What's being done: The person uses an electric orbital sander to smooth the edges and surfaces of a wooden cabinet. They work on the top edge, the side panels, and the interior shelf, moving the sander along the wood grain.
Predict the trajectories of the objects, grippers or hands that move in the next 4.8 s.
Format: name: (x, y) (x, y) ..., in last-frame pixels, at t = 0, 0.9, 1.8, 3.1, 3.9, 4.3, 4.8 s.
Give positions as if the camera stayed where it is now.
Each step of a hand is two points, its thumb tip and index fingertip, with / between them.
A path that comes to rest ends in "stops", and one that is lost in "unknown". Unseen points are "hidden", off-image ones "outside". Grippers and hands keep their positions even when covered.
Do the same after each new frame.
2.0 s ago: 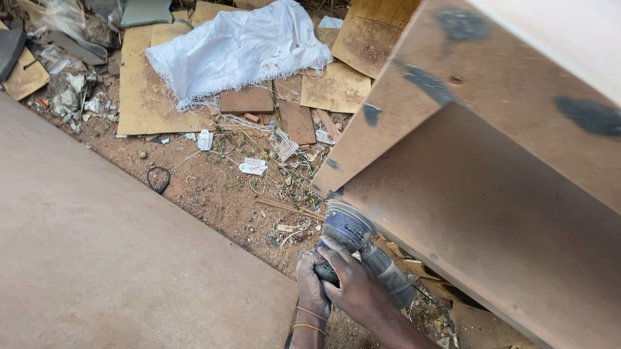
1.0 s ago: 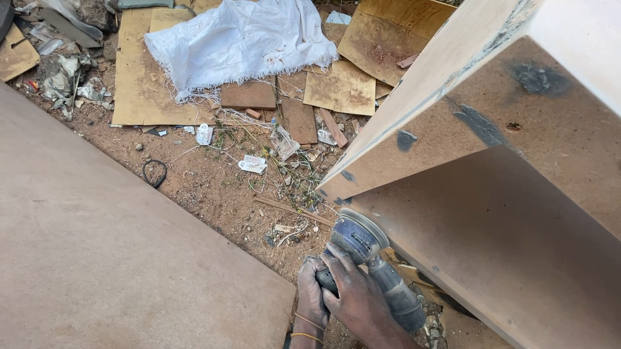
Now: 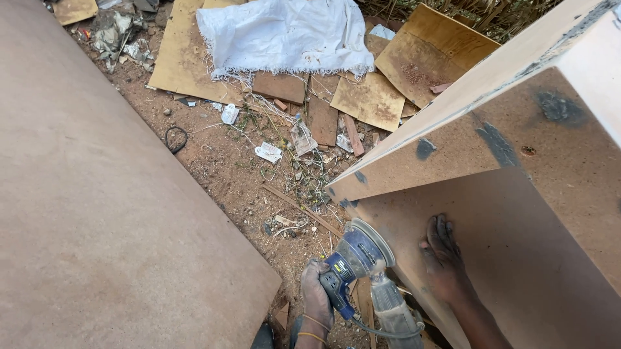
blue electric orbital sander: (352, 262) (336, 246) (345, 248) (323, 227) (326, 223) (334, 231) (324, 221)
left hand: (319, 263)/(324, 266) (306, 245)/(309, 252) (315, 252)/(314, 252) (297, 224)/(294, 224) (297, 224)/(285, 221) (307, 237)/(296, 225) (295, 226)/(280, 219)
right hand: (424, 242)/(433, 218) (420, 246)/(431, 218) (408, 248)/(433, 221) (381, 231)/(380, 200) (379, 230)/(379, 200) (379, 230)/(380, 199) (389, 227)/(381, 203)

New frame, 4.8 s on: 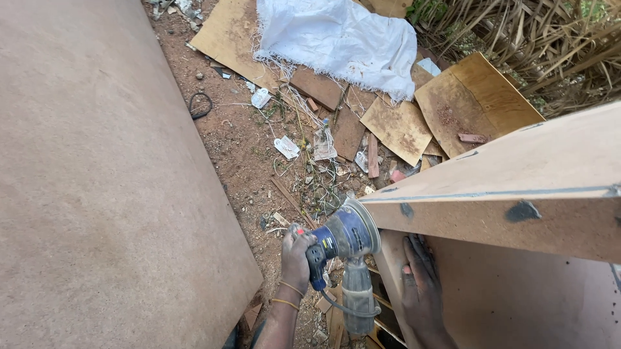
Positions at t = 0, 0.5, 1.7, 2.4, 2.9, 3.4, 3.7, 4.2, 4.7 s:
blue electric orbital sander: (341, 239) (355, 272) (426, 284) (410, 279) (413, 276) (437, 311) (440, 313) (452, 334) outside
left hand: (311, 237)/(294, 224) (328, 271)/(323, 264) (448, 309)/(412, 270) (433, 299)/(395, 262) (437, 299)/(401, 262) (467, 338)/(430, 293) (467, 346)/(432, 299) outside/(449, 307) outside
right hand: (409, 267)/(407, 241) (427, 282)/(432, 259) (455, 285)/(446, 270) (438, 272)/(428, 256) (440, 271)/(433, 262) (476, 316)/(462, 300) (477, 318)/(470, 303) (487, 344)/(474, 316) outside

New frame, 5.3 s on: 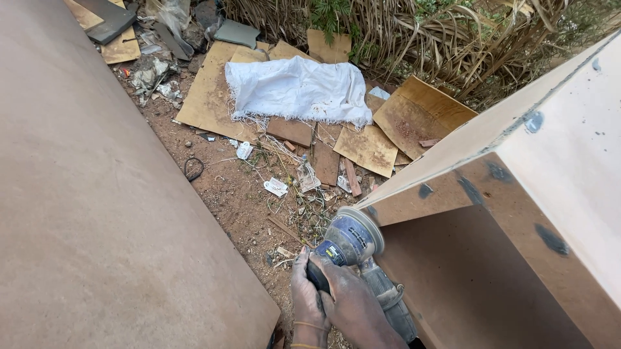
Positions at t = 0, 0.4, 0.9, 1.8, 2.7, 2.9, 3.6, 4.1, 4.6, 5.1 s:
blue electric orbital sander: (344, 244) (349, 224) (341, 226) (332, 211) (342, 220) (359, 209) (374, 191) (373, 184) (403, 198) (404, 188)
left hand: (306, 248)/(316, 251) (309, 226)/(315, 229) (305, 229)/(315, 233) (297, 226)/(302, 224) (304, 233)/(307, 235) (314, 223)/(318, 221) (319, 207)/(329, 212) (318, 207)/(328, 217) (337, 216)/(346, 215) (334, 209)/(346, 218)
right hand: (322, 296)/(312, 256) (323, 271)/(316, 228) (321, 266)/(309, 228) (308, 256)/(301, 221) (317, 266)/(310, 230) (333, 264)/(322, 219) (338, 245)/(331, 205) (339, 246)/(338, 204) (350, 240)/(359, 220) (364, 253)/(357, 206)

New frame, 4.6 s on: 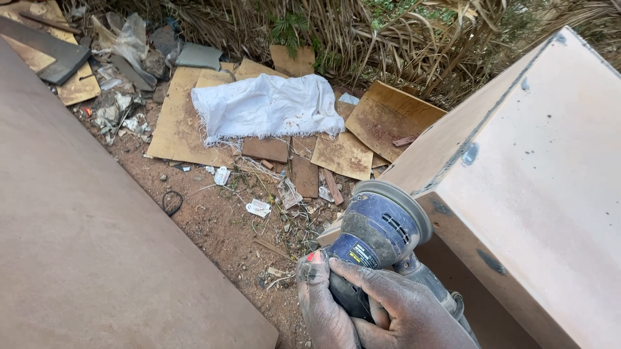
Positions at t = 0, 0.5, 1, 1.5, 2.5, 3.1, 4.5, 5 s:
blue electric orbital sander: (372, 238) (370, 231) (373, 232) (377, 229) (416, 251) (398, 219) (448, 289) (443, 266)
left hand: (313, 259)/(322, 255) (309, 255)/(322, 261) (309, 262)/(317, 260) (311, 253)/(324, 253) (353, 255)/(360, 265) (329, 231)/(338, 243) (397, 302)/(382, 286) (402, 287)/(393, 280)
right hand: (323, 297)/(330, 274) (337, 310)/(327, 261) (344, 319)/(321, 272) (355, 317)/(326, 261) (368, 325)/(383, 270) (335, 257)/(344, 243) outside/(417, 319) outside/(420, 295)

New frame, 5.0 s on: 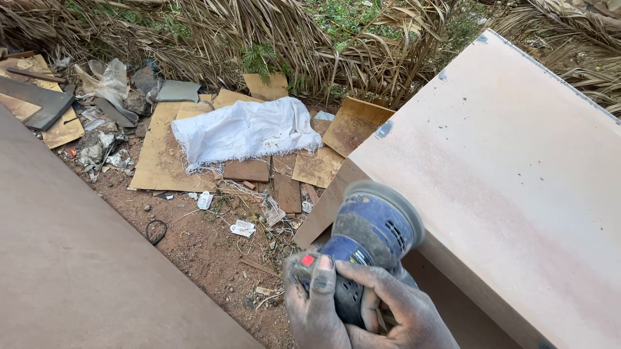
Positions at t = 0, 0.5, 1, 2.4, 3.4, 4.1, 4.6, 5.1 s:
blue electric orbital sander: (363, 242) (365, 260) (323, 229) (422, 311) outside outside outside outside
left hand: (327, 265)/(325, 263) (333, 282)/(331, 276) (287, 245)/(292, 248) outside/(389, 322) outside outside outside outside
right hand: (336, 325)/(341, 270) (343, 340)/(346, 283) (302, 301)/(301, 247) outside/(421, 342) outside outside outside outside

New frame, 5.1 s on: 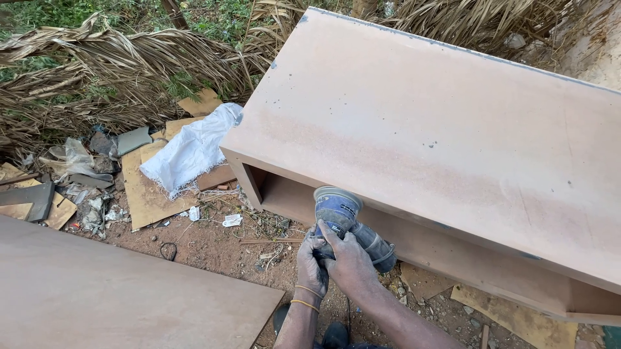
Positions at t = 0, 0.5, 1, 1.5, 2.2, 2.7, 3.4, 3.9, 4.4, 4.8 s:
blue electric orbital sander: (335, 219) (373, 234) (427, 250) (424, 249) (439, 253) (408, 245) (487, 268) (508, 276) (530, 289) (513, 279)
left hand: (323, 242)/(323, 226) (363, 258)/(358, 236) (421, 274)/(418, 253) (416, 273)/(412, 250) (432, 280)/(428, 259) (396, 269)/(392, 255) (488, 280)/(478, 273) (524, 290)/(499, 281) (567, 273)/(544, 265) (567, 230)/(543, 230)
right hand: (324, 258)/(318, 220) (360, 274)/(365, 234) (413, 288)/(420, 251) (415, 295)/(419, 252) (436, 302)/(438, 258) (411, 294)/(411, 252) (481, 309)/(507, 272) (481, 305)/(528, 302) (485, 300)/(522, 309) (485, 297)/(521, 308)

